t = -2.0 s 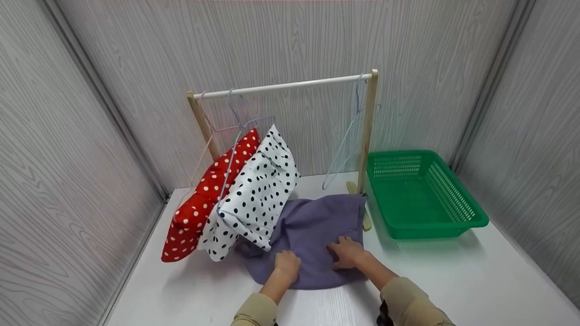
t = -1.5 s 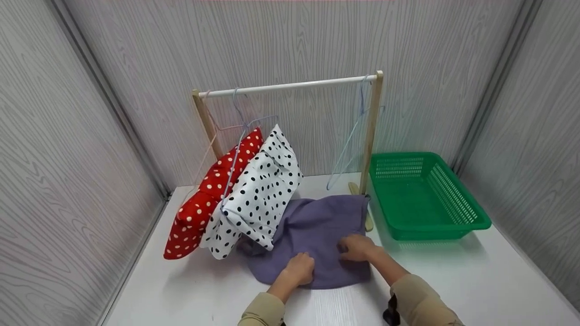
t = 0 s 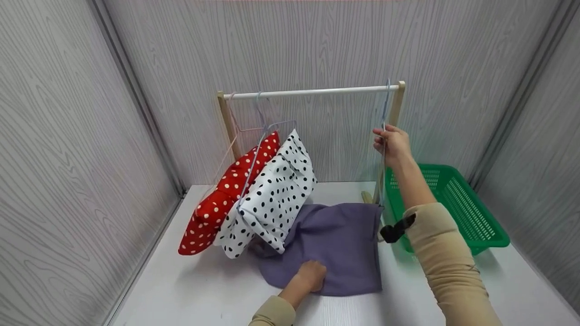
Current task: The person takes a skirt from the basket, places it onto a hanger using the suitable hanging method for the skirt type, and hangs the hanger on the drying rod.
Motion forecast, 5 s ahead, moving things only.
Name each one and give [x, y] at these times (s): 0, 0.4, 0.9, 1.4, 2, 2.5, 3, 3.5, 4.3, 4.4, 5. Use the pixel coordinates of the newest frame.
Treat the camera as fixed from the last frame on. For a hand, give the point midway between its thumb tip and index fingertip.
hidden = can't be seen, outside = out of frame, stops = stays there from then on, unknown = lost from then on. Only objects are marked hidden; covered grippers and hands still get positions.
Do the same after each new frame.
purple skirt: [326, 246] [327, 246] [326, 244] [324, 245] [334, 233] [326, 219] [326, 208] [325, 250] stops
light blue wire hanger: [383, 149] [381, 154] [380, 203] [386, 215] [390, 216] [388, 219] [386, 233] [371, 236] [370, 236] [368, 236] [357, 234]
left hand: [315, 272] [321, 275] [355, 284] [363, 275] [328, 218] [309, 190] [306, 176] [341, 220] [350, 267] [349, 268] [354, 258]
right hand: [380, 124] [376, 129] [375, 173] [383, 190] [392, 193] [384, 202] [382, 209] [375, 208] [372, 210] [370, 210] [360, 213]

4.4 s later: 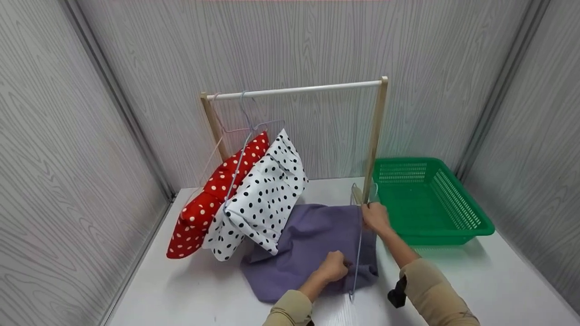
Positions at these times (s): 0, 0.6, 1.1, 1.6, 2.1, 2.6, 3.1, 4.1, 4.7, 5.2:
purple skirt: [314, 246] [314, 245] [312, 244] [316, 241] [321, 246] [307, 254] [321, 252] [317, 260] stops
light blue wire hanger: [360, 232] [348, 230] [339, 229] [329, 230] [317, 235] [301, 241] [303, 235] [305, 221] [315, 225] [317, 231]
left hand: [342, 265] [346, 254] [340, 252] [330, 251] [318, 257] [299, 265] [301, 259] [287, 242] [298, 252] [301, 257]
right hand: [360, 206] [350, 209] [353, 244] [353, 222] [357, 203] [362, 212] [378, 215] [350, 235] [342, 207] [337, 220]

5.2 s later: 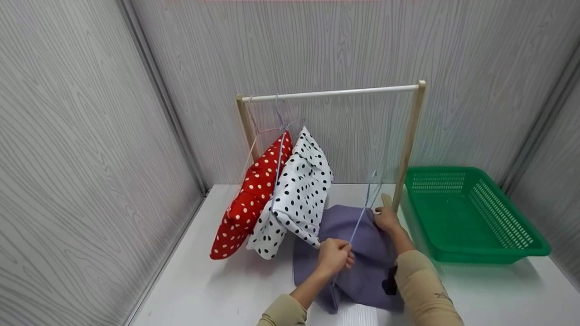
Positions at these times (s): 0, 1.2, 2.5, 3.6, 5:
purple skirt: [357, 248] [363, 240] [363, 239] [365, 236] [364, 247]
light blue wire hanger: [361, 218] [360, 213] [353, 203] [355, 204] [353, 209]
left hand: [349, 245] [348, 244] [347, 220] [348, 221] [348, 228]
right hand: [370, 207] [377, 186] [346, 269] [347, 267] [367, 200]

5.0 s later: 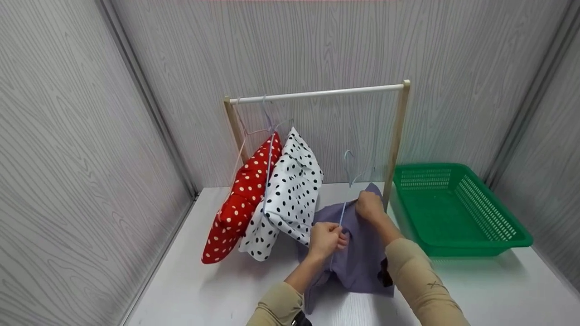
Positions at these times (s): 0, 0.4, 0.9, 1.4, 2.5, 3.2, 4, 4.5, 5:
purple skirt: [356, 244] [355, 229] [357, 221] [357, 229] [354, 235] [353, 236] [355, 232] stops
light blue wire hanger: [344, 207] [345, 203] [344, 202] [345, 200] [343, 198] [344, 196] stops
left hand: [340, 226] [339, 225] [339, 223] [337, 217] [335, 214] stops
right hand: [358, 198] [372, 185] [385, 179] [381, 189] [373, 208] [368, 182] [373, 171] [378, 173] [357, 182]

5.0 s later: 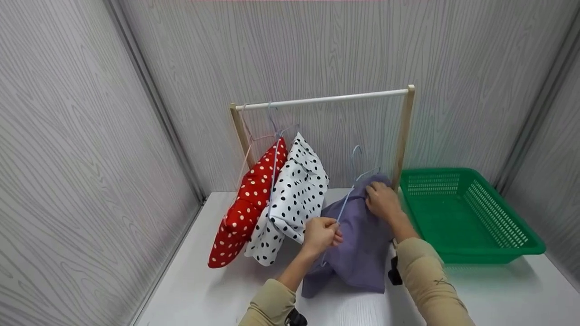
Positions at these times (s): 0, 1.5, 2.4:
right hand: [363, 188] [365, 213] unknown

